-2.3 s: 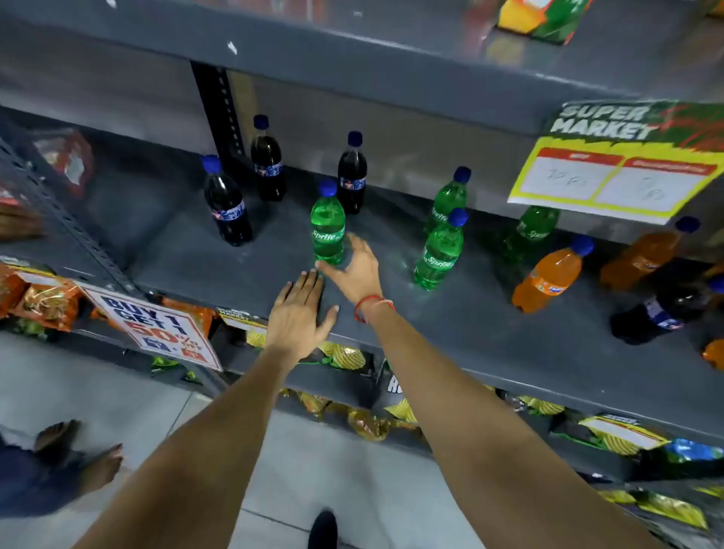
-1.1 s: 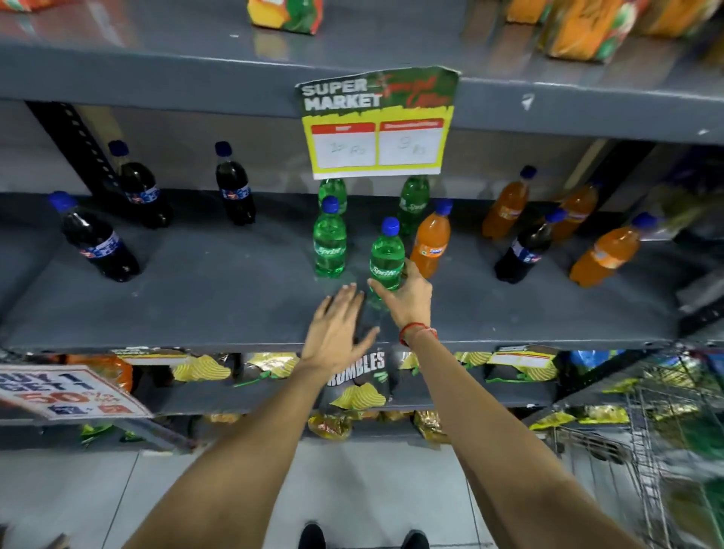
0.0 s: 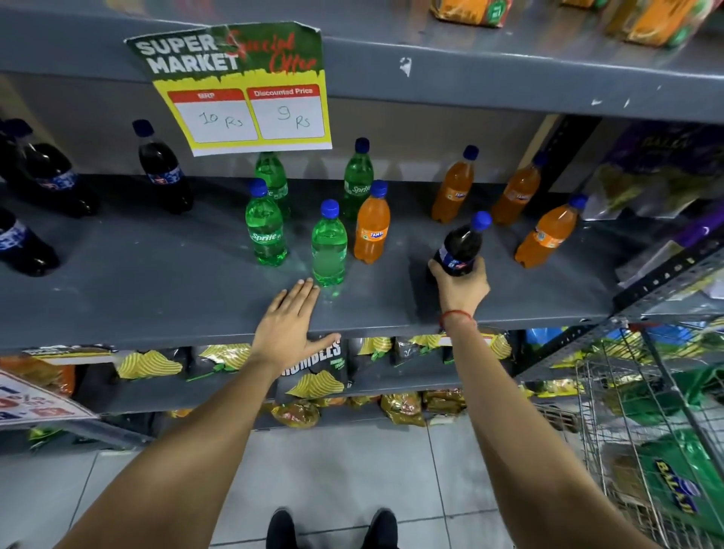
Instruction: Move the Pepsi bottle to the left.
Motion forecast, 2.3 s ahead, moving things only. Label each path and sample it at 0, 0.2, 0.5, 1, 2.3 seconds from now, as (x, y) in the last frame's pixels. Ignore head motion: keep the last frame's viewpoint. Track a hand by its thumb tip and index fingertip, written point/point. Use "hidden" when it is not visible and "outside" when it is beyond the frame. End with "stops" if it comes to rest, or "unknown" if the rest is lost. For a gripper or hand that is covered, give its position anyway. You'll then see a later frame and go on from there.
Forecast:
dark Pepsi bottle: (460, 248) (405, 268) (281, 261) (151, 224) (140, 228)
left hand: (339, 332)/(310, 291) (337, 329)/(309, 293) (259, 322)/(237, 295) (168, 314)/(145, 284) (165, 310)/(147, 295)
right hand: (433, 261)/(455, 259) (378, 282)/(403, 275) (259, 286)/(287, 263) (133, 252)/(165, 238) (175, 274)/(203, 246)

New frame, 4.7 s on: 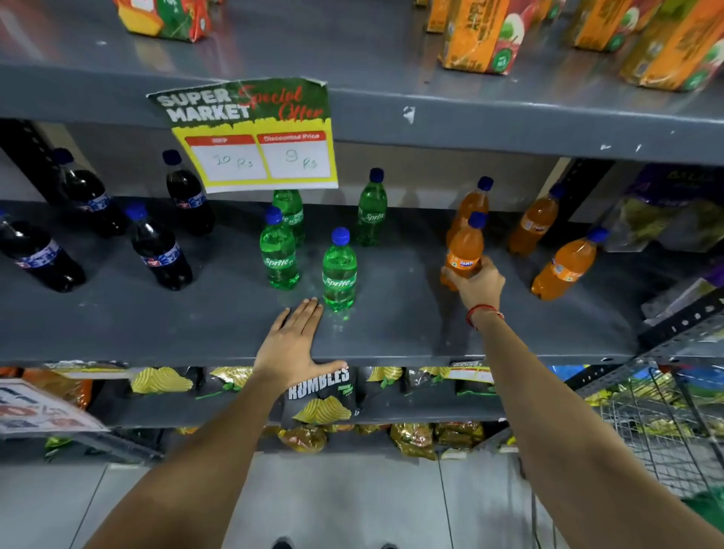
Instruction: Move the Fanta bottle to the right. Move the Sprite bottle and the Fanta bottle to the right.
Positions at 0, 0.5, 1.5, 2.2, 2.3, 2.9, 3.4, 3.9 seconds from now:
green Sprite bottle: (339, 272) (339, 272) (339, 272) (374, 254) stops
orange Fanta bottle: (464, 251) (487, 255) (488, 261) stops
right hand: (443, 270)/(463, 265) (455, 274)/(494, 261) (392, 305)/(422, 291) (359, 283)/(378, 280) (362, 280)/(380, 276) (361, 281)/(382, 276) (372, 289)/(398, 275) (463, 286)/(485, 283)

